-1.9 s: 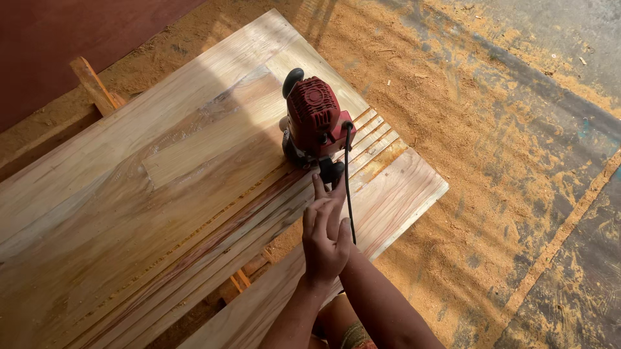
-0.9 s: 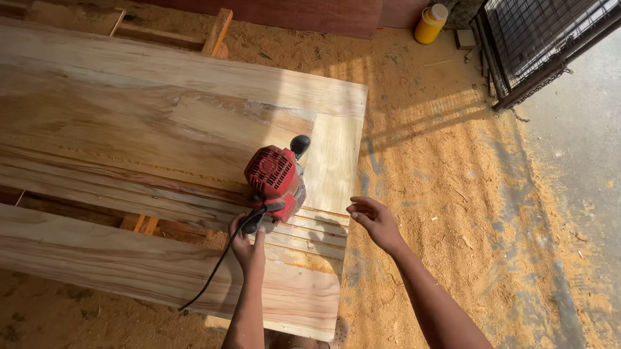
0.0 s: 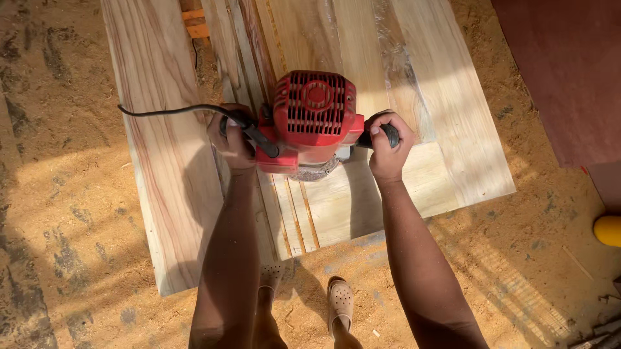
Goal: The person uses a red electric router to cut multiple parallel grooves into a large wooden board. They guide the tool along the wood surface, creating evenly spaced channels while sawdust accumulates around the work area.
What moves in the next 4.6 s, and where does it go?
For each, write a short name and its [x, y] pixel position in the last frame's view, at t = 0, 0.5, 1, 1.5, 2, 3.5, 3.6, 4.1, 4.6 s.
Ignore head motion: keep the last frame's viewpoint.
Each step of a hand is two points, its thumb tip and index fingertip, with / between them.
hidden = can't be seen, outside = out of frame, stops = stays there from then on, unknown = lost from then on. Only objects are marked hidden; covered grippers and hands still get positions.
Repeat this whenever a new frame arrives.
red electric router: [312, 124] [312, 122] [313, 121] [314, 124] [317, 127] [320, 140] [322, 143] [323, 148] [325, 152]
left hand: [233, 118]/[246, 117] [231, 106]/[244, 113] [233, 104]/[245, 113] [235, 108]/[246, 115] [237, 110]/[249, 117] [241, 127]/[253, 132] [241, 127]/[253, 132] [242, 133]/[253, 141] [244, 137]/[254, 143]
right hand: [377, 131]/[375, 131] [381, 121]/[375, 125] [382, 118]/[377, 124] [383, 120]/[378, 127] [385, 125]/[379, 131] [389, 138]/[384, 144] [389, 140]/[384, 145] [390, 144]/[384, 150] [393, 148]/[388, 154]

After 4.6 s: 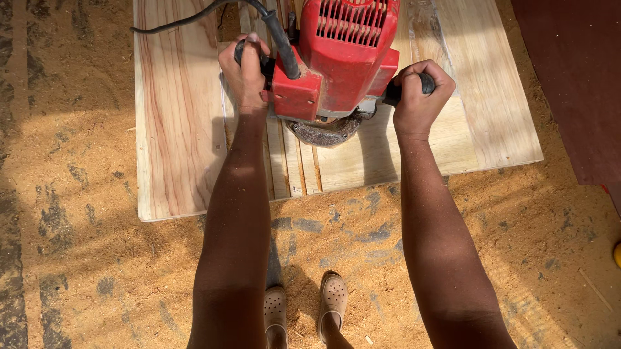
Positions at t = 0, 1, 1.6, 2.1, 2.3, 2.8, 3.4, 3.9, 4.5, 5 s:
red electric router: [338, 66] [338, 70] [337, 68] [341, 74] [342, 74] [339, 75] [336, 75] [338, 76] [339, 85] [341, 86]
left hand: [251, 38]/[261, 56] [252, 39]/[262, 57] [255, 44]/[263, 56] [254, 41]/[261, 52] [256, 41]/[264, 56] [255, 41]/[264, 59] [256, 42]/[264, 61] [255, 43]/[264, 62] [258, 51]/[266, 70] [257, 55]/[266, 73]
right hand: [412, 74]/[405, 82] [413, 77]/[406, 84] [399, 74]/[405, 82] [407, 83]/[404, 85] [407, 82]/[405, 85] [406, 83]/[402, 86] [406, 85]/[403, 87] [407, 86]/[403, 88] [410, 94]/[406, 97] [409, 98]/[406, 99]

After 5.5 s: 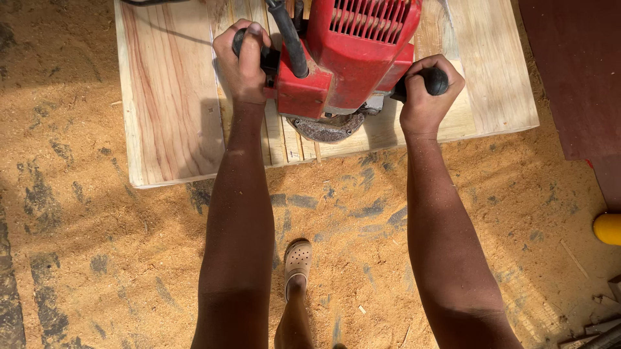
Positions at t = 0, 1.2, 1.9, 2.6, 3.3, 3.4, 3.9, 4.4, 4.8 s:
red electric router: [344, 65] [345, 86] [348, 95] [347, 106] [349, 112] stops
left hand: [253, 23]/[263, 42] [254, 46]/[265, 65] [255, 58]/[265, 74] [256, 71]/[267, 85] [257, 76]/[268, 91] [257, 77]/[268, 91] [257, 79]/[269, 95] [257, 82]/[270, 95] [258, 85]/[272, 95]
right hand: [417, 74]/[412, 76] [421, 91]/[418, 95] [424, 103]/[420, 105] [423, 113]/[420, 115] [422, 118]/[422, 121] [422, 119]/[422, 121] [422, 122]/[422, 124] stops

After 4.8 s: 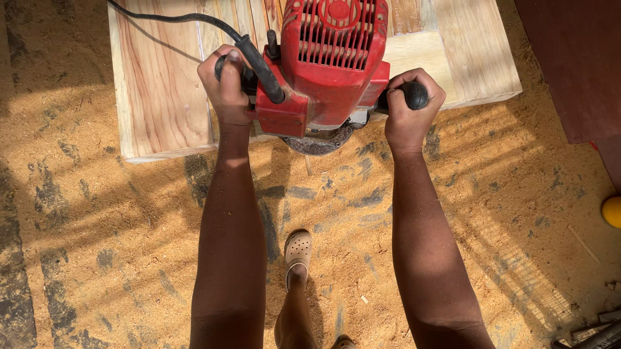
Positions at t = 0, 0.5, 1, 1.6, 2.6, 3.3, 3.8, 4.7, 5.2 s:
red electric router: [323, 80] [323, 85] [321, 86] [321, 92] [324, 94] [326, 90] stops
left hand: [234, 52]/[250, 64] [232, 53]/[243, 63] [226, 62]/[226, 54] [231, 64]/[248, 77] [232, 78]/[244, 73] [236, 79]/[246, 74] [236, 71]/[244, 71] [241, 66]/[247, 71] [240, 67]/[246, 71]
right hand: [395, 90]/[394, 90] [396, 91]/[394, 91] [396, 94]/[394, 94] [398, 102]/[395, 101] [399, 103]/[399, 98] [401, 99]/[402, 93] stops

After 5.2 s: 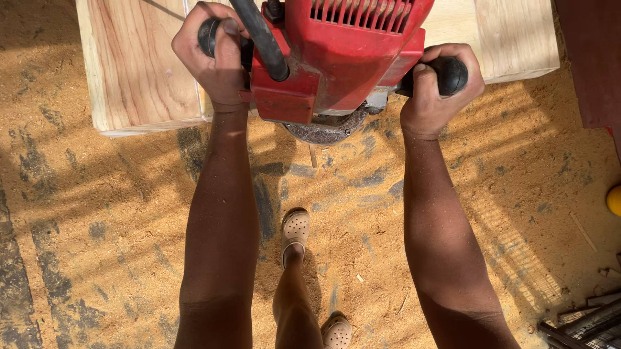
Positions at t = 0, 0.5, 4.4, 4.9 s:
red electric router: [339, 54] [334, 54] outside outside
left hand: [228, 17]/[236, 23] [223, 11]/[229, 21] outside outside
right hand: [425, 64]/[426, 56] [423, 63]/[425, 57] outside outside

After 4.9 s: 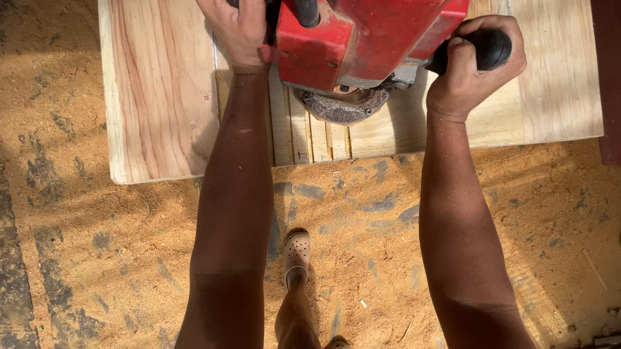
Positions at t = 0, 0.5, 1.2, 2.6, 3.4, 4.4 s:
red electric router: [365, 34] [358, 3] outside outside outside outside
right hand: [462, 46]/[461, 39] [458, 16]/[458, 11] outside outside outside outside

